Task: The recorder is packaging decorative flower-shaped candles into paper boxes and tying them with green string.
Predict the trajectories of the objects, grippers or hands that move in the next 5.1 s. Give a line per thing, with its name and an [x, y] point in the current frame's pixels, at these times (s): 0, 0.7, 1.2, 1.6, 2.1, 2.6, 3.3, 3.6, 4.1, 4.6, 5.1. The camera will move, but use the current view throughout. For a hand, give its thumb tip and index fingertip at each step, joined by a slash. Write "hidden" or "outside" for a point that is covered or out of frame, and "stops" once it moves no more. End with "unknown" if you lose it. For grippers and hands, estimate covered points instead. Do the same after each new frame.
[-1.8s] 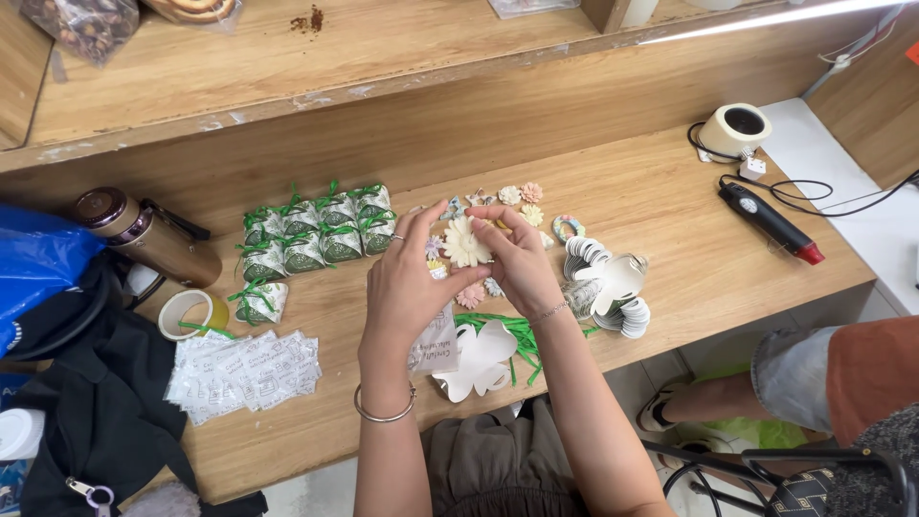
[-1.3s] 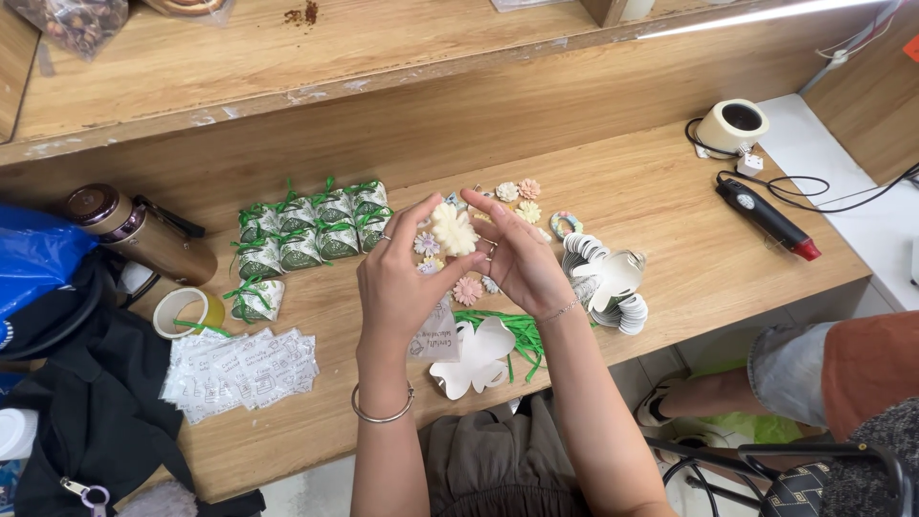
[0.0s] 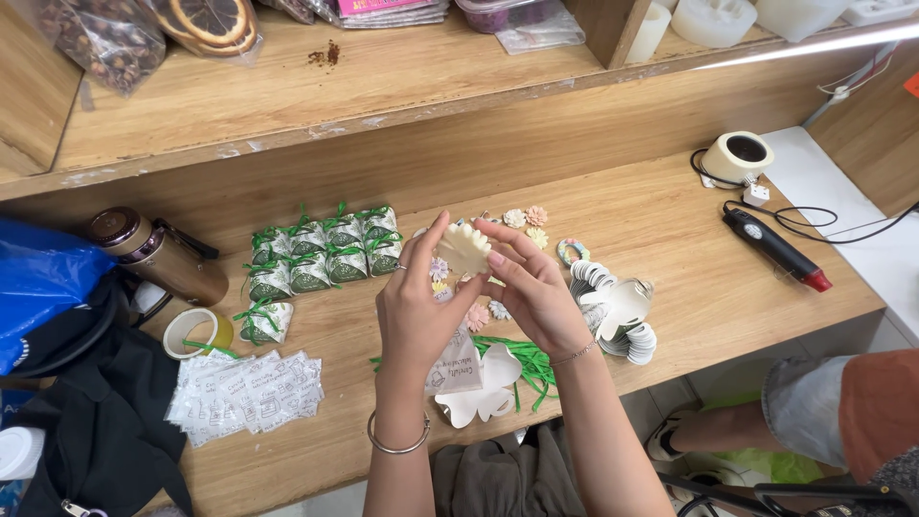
cream flower-shaped candle: [465, 248] [480, 256] [510, 256] [522, 255] [501, 269] [504, 273] [505, 275] [489, 261] [478, 247] [507, 229] [514, 225]
small printed translucent bag: [455, 362] [464, 369] [480, 375] [449, 385] [455, 383] [460, 384] [439, 381] [450, 377] [487, 360] [495, 360] [499, 361]
left hand: [481, 274]/[443, 212] [496, 281]/[469, 232] [500, 287]/[503, 239] [509, 323]/[464, 228] [495, 307]/[480, 231] [516, 317]/[490, 247] [503, 312]/[488, 244] [488, 277]/[465, 231] [491, 264]/[454, 228] [512, 274]/[478, 211] [520, 268]/[483, 211]
right hand: [496, 256]/[480, 226] [491, 267]/[491, 226] [489, 284]/[504, 224] [502, 289]/[523, 228] [486, 305]/[501, 242] [517, 286]/[505, 237] [537, 242]/[498, 245] [528, 233]/[485, 241] [483, 268]/[482, 228] [500, 251]/[509, 206] [552, 223]/[480, 224]

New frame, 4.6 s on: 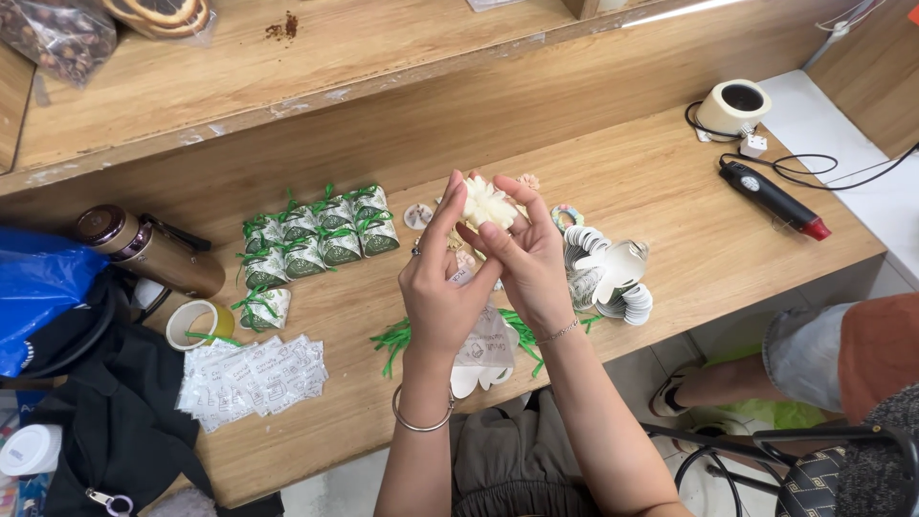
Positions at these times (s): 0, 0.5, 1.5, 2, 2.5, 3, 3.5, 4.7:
cream flower-shaped candle: [487, 204] [497, 199] [462, 220] [525, 205] [542, 257] [560, 273] [550, 262] [550, 262]
small printed translucent bag: [485, 339] [488, 340] [457, 331] [448, 343] [424, 388] [417, 390] [423, 296] [356, 379]
unfolded white paper box: [481, 366] [481, 366] [481, 366] [481, 366] [481, 366] [481, 366] [481, 366] [440, 385]
left hand: [499, 250]/[459, 187] [506, 243]/[462, 187] [447, 243]/[453, 230] [451, 241]/[440, 235] [449, 331]/[420, 323] [431, 350]/[409, 330] [399, 290]/[394, 280] [343, 399]/[340, 372]
right hand: [485, 227]/[493, 180] [540, 195]/[466, 201] [504, 210]/[476, 223] [540, 215]/[535, 208] [546, 269]/[551, 265] [566, 275]/[570, 271] [508, 251]/[516, 240] [429, 336]/[429, 342]

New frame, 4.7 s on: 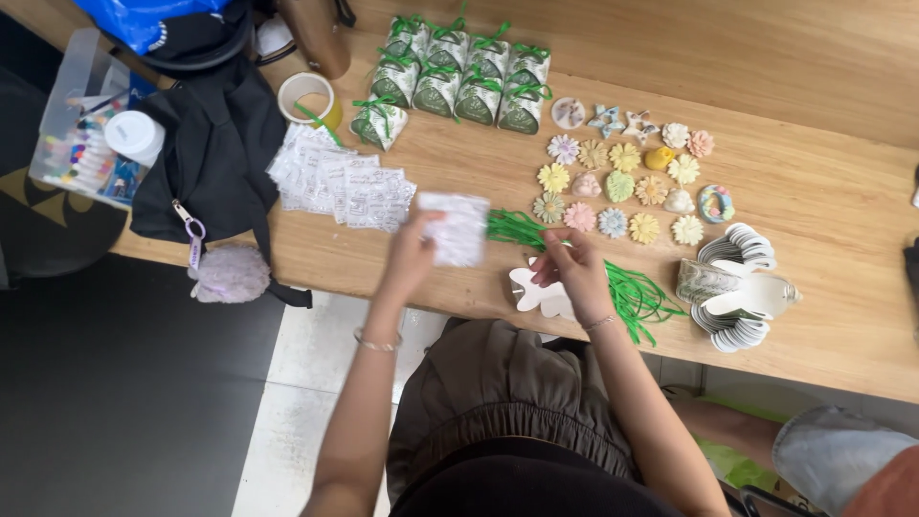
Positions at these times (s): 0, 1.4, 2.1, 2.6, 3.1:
unfolded white paper box: [544, 289] [662, 255] [753, 299] [750, 291] [750, 291]
left hand: [430, 239]/[443, 215] [481, 283]/[489, 275] [491, 290]/[497, 285] [486, 269]/[496, 260] [373, 103]/[386, 77]
right hand: [551, 236]/[542, 240] [639, 327]/[622, 297] [713, 329]/[704, 319] [714, 305]/[717, 291] [601, 292]/[598, 279]

